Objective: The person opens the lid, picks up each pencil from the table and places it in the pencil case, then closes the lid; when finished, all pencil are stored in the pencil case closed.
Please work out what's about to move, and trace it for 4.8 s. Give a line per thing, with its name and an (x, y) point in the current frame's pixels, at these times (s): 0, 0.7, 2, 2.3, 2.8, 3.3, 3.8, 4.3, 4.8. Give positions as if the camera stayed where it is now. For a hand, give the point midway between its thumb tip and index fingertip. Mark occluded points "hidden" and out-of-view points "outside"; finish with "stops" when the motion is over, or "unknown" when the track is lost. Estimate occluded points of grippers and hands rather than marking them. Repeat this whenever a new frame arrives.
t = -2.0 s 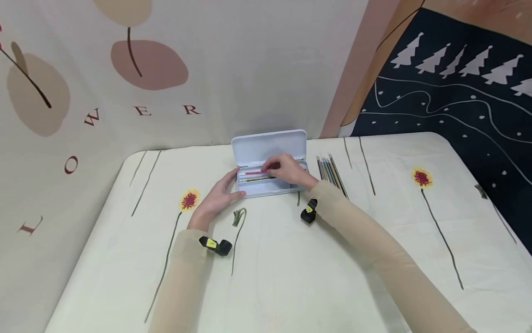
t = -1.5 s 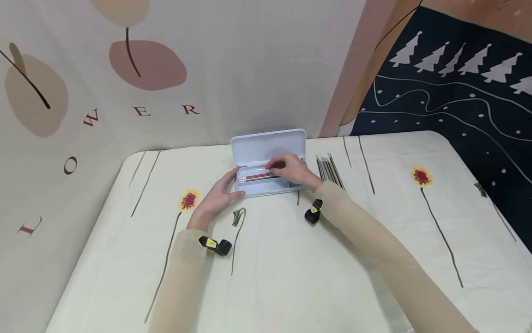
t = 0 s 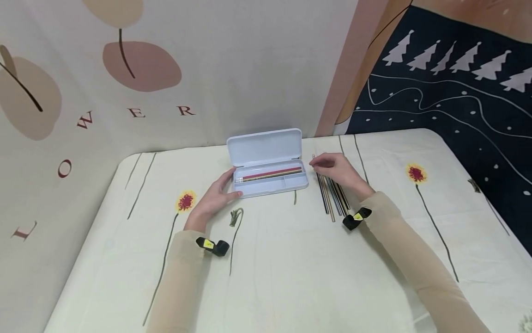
black pencil: hidden (338, 180) (335, 179) (336, 179) (339, 177) (331, 174) (318, 172) (304, 170) (287, 167)
right hand: (306, 166) (328, 168) (327, 174) (328, 174) (331, 172) (325, 174) (311, 171) (298, 169) (282, 166)

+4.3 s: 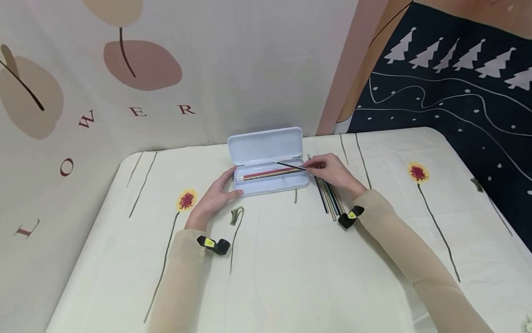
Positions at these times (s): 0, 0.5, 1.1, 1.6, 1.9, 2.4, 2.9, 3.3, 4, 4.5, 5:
black pencil: (304, 169) (287, 165) (275, 166) (269, 168) stops
right hand: (298, 168) (283, 164) (270, 165) (264, 167) (265, 166) (274, 161) (290, 159) (303, 158) (323, 163) (325, 170) (321, 172)

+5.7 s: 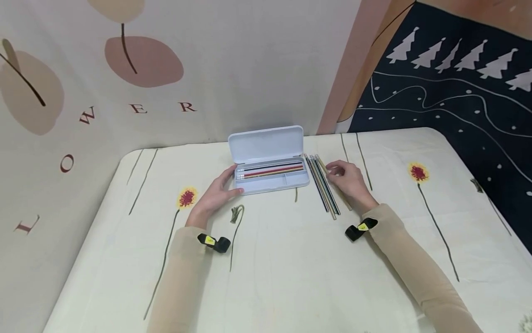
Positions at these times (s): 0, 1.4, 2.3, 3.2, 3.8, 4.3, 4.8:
yellow pencil: (334, 182) (307, 168) (279, 164) (268, 167) stops
right hand: (321, 170) (295, 165) (268, 163) (255, 165) (274, 163) (294, 163) (309, 162)

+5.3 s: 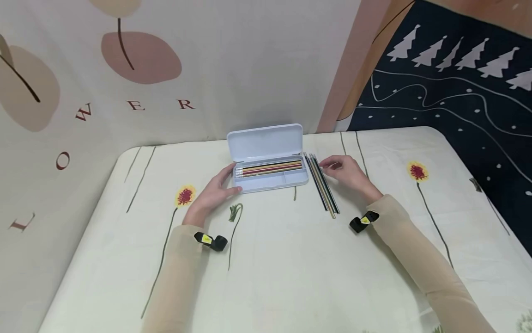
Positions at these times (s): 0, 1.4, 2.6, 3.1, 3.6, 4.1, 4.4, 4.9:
dark pencil with silver markings: (327, 184) (327, 179) (322, 171) (311, 168) (297, 165) (282, 166) (273, 167) (268, 169)
right hand: (316, 167) (316, 169) (313, 167) (304, 168) (291, 167) (275, 167) (267, 168) (259, 170)

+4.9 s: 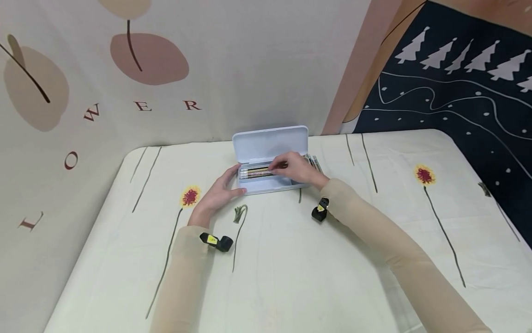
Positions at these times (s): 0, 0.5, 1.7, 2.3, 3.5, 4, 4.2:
teal pencil: (328, 185) (328, 185) (328, 185) (328, 185) (332, 177) (335, 174) (339, 172)
right hand: (264, 171) (272, 169) (311, 169) (322, 175) (324, 170) (328, 172) (333, 170)

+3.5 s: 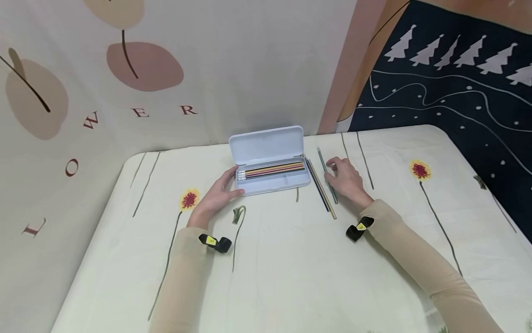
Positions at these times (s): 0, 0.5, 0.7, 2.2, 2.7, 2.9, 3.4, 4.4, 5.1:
teal pencil: (328, 176) (331, 172) (335, 170) (297, 170) (278, 167) (270, 169) stops
right hand: (320, 169) (324, 170) (329, 168) (296, 169) (274, 166) (266, 167) (265, 170) (316, 175) (315, 181)

